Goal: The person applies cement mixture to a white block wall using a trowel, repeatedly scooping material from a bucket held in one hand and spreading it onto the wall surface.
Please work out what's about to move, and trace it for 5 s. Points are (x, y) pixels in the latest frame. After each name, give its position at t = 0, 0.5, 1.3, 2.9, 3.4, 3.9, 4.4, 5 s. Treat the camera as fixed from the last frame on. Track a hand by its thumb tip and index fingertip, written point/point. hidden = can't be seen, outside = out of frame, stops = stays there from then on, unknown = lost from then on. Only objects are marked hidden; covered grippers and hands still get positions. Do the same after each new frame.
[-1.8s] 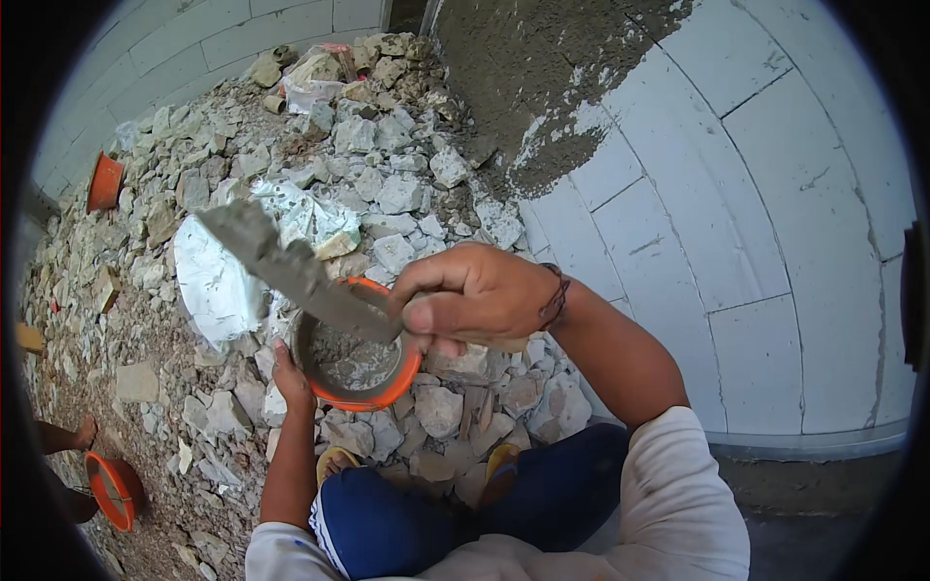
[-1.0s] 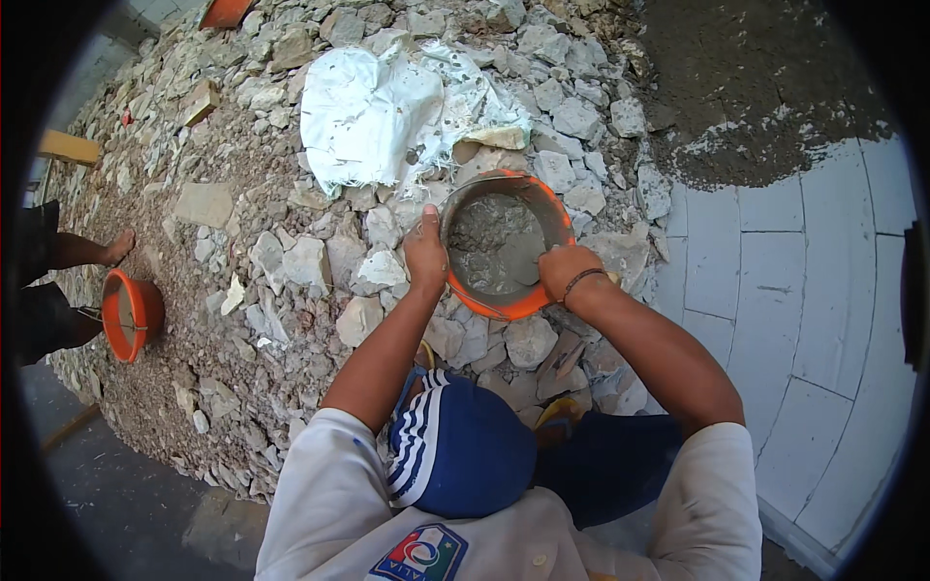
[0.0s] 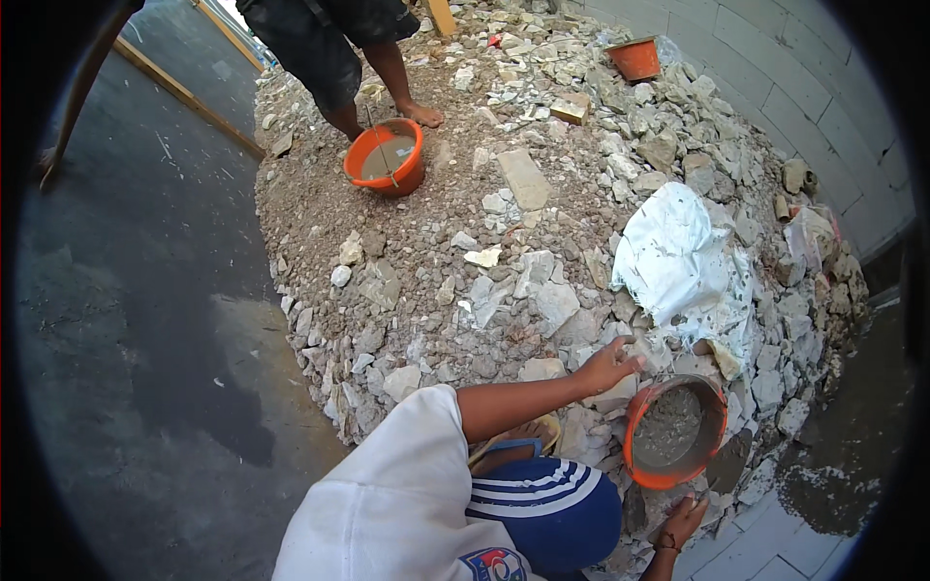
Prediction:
orange bucket with wire handle: (387, 157) (387, 154) (583, 300) (725, 508) (464, 188) (428, 194) (419, 186) (419, 186)
trowel with wooden handle: (716, 479) (727, 521) (711, 458) (786, 544) (772, 521) (739, 500) (738, 470) (644, 424)
left hand: (642, 355)/(634, 342) (375, 135)/(365, 137) (526, 171)/(534, 226) (850, 409)/(818, 446) (451, 100)/(451, 128) (460, 149)/(422, 142) (680, 354)/(661, 329) (688, 368)/(669, 379)
right hand: (690, 490)/(696, 489) (709, 522)/(709, 526) (694, 470)/(684, 468) (765, 542)/(762, 546) (757, 516)/(754, 517) (731, 507)/(737, 501) (709, 507)/(720, 489) (645, 456)/(649, 455)

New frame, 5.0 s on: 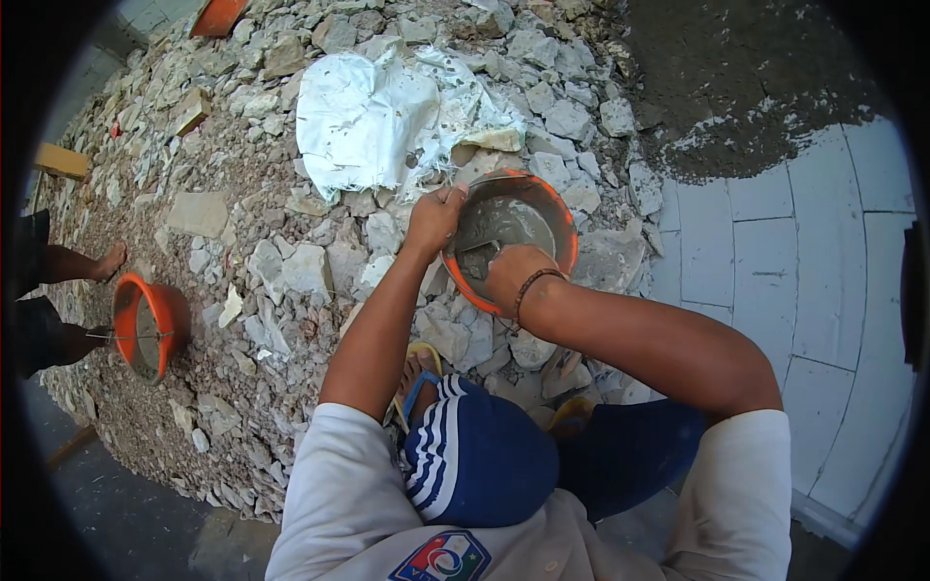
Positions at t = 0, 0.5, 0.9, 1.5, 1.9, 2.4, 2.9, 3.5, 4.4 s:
trowel with wooden handle: (484, 263) (533, 268) (543, 228) (535, 246) (521, 282) (540, 207) (532, 244) (521, 278) (527, 282)
right hand: (517, 284)/(521, 278) (569, 294)/(563, 290) (550, 236)/(567, 251) (540, 236)/(541, 220) (521, 287)/(536, 293) (566, 226)/(567, 222) (545, 245)/(562, 246) (524, 277)/(542, 281) (526, 274)/(537, 281)

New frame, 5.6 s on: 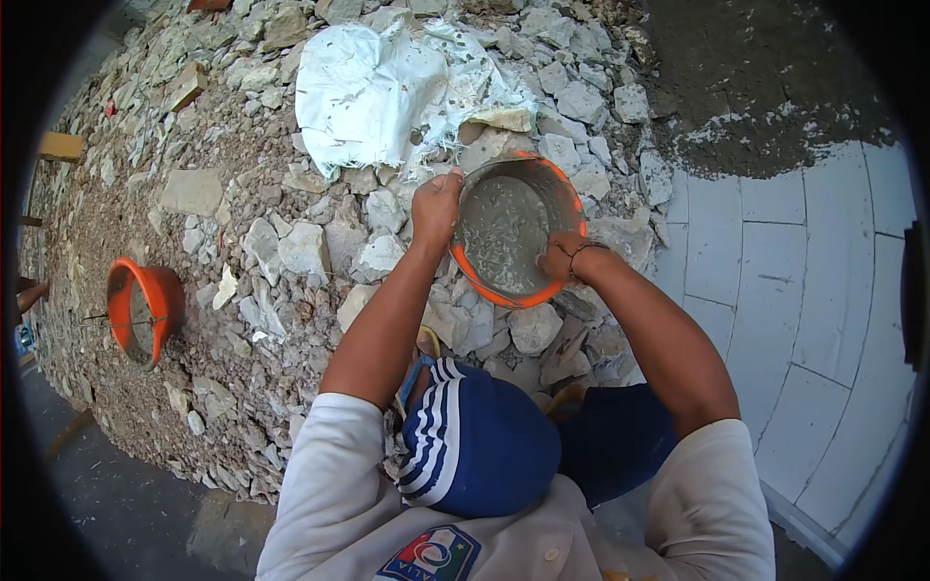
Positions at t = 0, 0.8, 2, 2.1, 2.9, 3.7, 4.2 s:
trowel with wooden handle: (539, 260) (510, 271) (521, 272) (516, 276) (509, 276) (555, 248) (545, 256)
left hand: (456, 165)/(466, 189) (450, 171)/(460, 185) (456, 170)/(461, 188) (455, 170)/(459, 189) (410, 187)/(432, 201) (433, 180)/(454, 190) (431, 181)/(454, 194)
right hand: (543, 256)/(558, 260) (520, 267)/(541, 278) (534, 276)/(542, 270) (526, 279)/(535, 273) (545, 299)/(546, 276) (574, 263)/(576, 262) (559, 280)/(569, 272)

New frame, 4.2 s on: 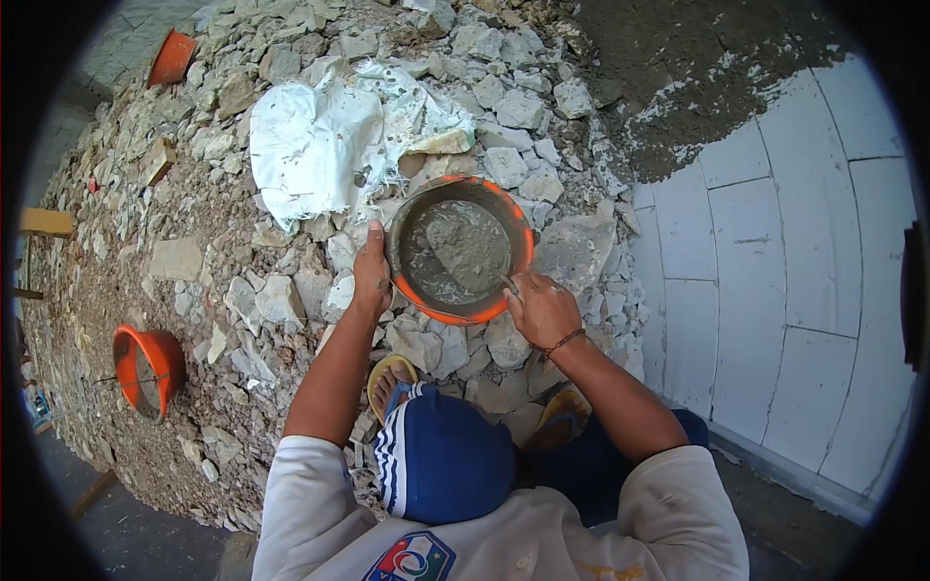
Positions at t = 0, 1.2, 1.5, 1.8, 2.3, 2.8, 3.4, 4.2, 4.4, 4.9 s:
orange mortar bucket: (461, 250) (446, 253) (459, 251) (438, 252) (437, 251) (461, 250) (452, 250) stops
trowel with wooden handle: (490, 270) (469, 277) (471, 282) (530, 303) (581, 228) (489, 276) (695, 233) (484, 278) (482, 281) (693, 240)
left hand: (371, 220)/(398, 227) (359, 226)/(388, 234) (368, 222)/(394, 222) (345, 223)/(374, 220) (346, 225)/(375, 220) (372, 220)/(402, 222) (355, 221)/(385, 217) (367, 219)/(398, 225) (364, 221)/(395, 226) (365, 220)/(389, 217)
right hand: (508, 291)/(518, 281) (484, 294)/(491, 287) (493, 304)/(503, 293) (567, 315)/(548, 325) (608, 239)/(615, 230) (504, 292)/(515, 288) (708, 224)/(701, 234) (496, 299)/(509, 291) (495, 302)/(506, 291) (687, 235)/(680, 244)

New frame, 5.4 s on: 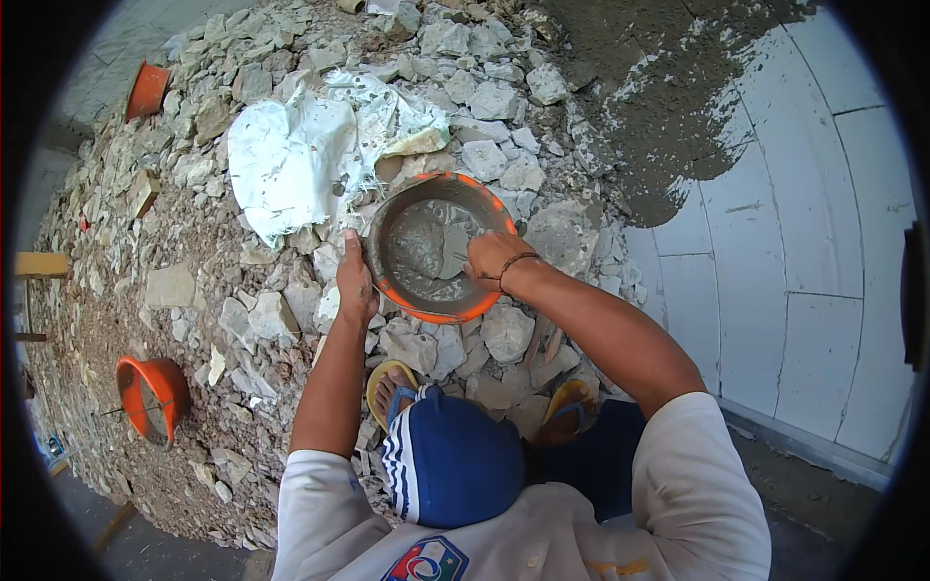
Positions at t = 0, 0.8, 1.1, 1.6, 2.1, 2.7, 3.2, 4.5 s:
orange mortar bucket: (442, 248) (439, 245) (421, 249) (443, 245) (424, 245) (434, 250) (526, 259) (710, 282)
trowel with wooden handle: (461, 256) (673, 233) (645, 185) (472, 267) (569, 300) (675, 292) (699, 373) (810, 319)
left hand: (348, 228)/(373, 221) (420, 291)/(426, 285) (408, 302)/(419, 293) (432, 295)/(440, 293) (401, 296)/(411, 294) (347, 364)/(365, 333) (373, 518)/(387, 464) (640, 491)/(629, 421)
right hand: (469, 263)/(485, 256) (679, 230)/(677, 240) (660, 207)/(664, 199) (491, 282)/(499, 277) (604, 320)/(592, 324) (712, 337)/(709, 316) (741, 465)/(742, 405) (826, 387)/(825, 360)

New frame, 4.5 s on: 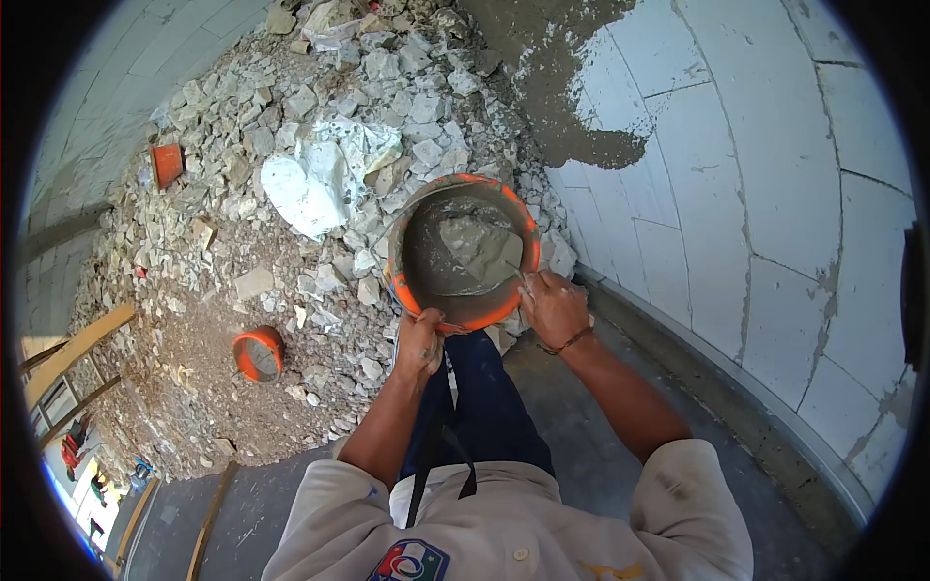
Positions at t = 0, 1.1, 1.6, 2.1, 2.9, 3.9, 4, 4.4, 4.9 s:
orange mortar bucket: (464, 254) (442, 251) (394, 249) (356, 278) (400, 245) (420, 253) (426, 243) (390, 250) (373, 279)
trowel with wooden handle: (506, 263) (496, 246) (409, 253) (620, 97) (428, 256) (482, 263) (481, 268) (423, 279) (689, 164)
left hand: (436, 310)/(437, 294) (413, 303)/(415, 284) (375, 304)/(379, 291) (345, 328)/(340, 305) (376, 302)/(376, 282) (387, 306)/(391, 283) (393, 294)/(395, 275) (351, 304)/(361, 293) (348, 333)/(349, 307)
right hand: (522, 288)/(529, 276) (510, 271)/(514, 263) (431, 272)/(436, 257) (620, 104)/(619, 104) (442, 274)/(452, 264) (493, 280)/(504, 270) (490, 290)/(499, 283) (437, 310)/(449, 292) (698, 169)/(686, 172)

